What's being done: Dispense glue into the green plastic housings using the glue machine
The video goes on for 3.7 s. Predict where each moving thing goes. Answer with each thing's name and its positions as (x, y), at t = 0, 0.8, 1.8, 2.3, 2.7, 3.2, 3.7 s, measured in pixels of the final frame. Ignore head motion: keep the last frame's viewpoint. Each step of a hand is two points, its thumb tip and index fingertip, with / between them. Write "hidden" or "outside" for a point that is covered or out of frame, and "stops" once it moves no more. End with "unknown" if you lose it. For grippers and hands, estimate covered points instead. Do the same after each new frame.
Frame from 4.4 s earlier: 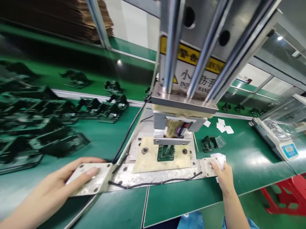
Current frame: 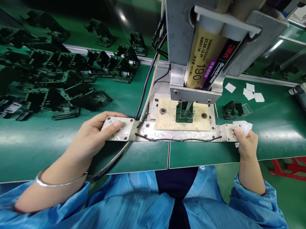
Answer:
left hand: (126, 122)/(125, 119) (124, 121)/(124, 120) (127, 122)/(125, 120) (126, 121)/(125, 120) (126, 122)/(125, 120) (134, 119)/(128, 101) (189, 118)/(187, 106)

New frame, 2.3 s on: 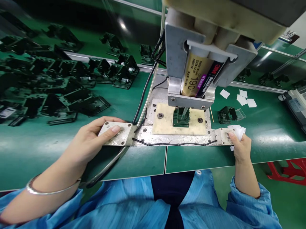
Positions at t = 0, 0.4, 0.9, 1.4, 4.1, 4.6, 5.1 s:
left hand: (124, 127)/(122, 125) (124, 128)/(122, 125) (133, 125)/(127, 107) (186, 123)/(184, 112) unknown
right hand: (228, 132)/(228, 135) (228, 132)/(230, 138) (228, 133)/(231, 139) (226, 133)/(226, 135) (233, 131)/(237, 144) (232, 132)/(234, 144) (231, 134)/(233, 145)

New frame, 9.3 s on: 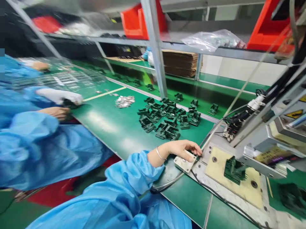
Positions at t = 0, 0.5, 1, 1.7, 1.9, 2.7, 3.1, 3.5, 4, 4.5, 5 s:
left hand: (193, 165)/(201, 156) (192, 158)/(199, 153) (195, 160)/(199, 152) (194, 158)/(199, 151) (193, 158)/(198, 151) (196, 157)/(199, 151) (195, 155)/(196, 149) (196, 156)/(199, 149) (196, 157)/(200, 150) (197, 155)/(199, 150) (200, 156)/(199, 150)

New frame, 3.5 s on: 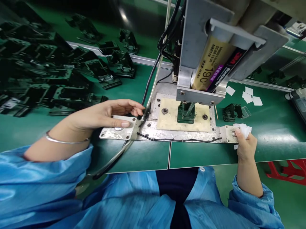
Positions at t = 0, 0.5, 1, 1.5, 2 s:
left hand: (132, 121)/(143, 110) (131, 121)/(144, 111) (132, 118)/(144, 111) (134, 118)/(143, 110) (155, 115)/(154, 90)

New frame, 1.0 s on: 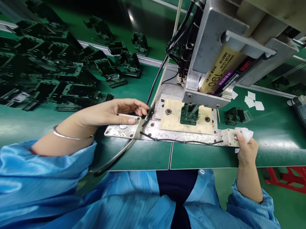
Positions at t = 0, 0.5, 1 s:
left hand: (137, 117)/(148, 110) (140, 117)/(147, 110) (160, 115)/(160, 91)

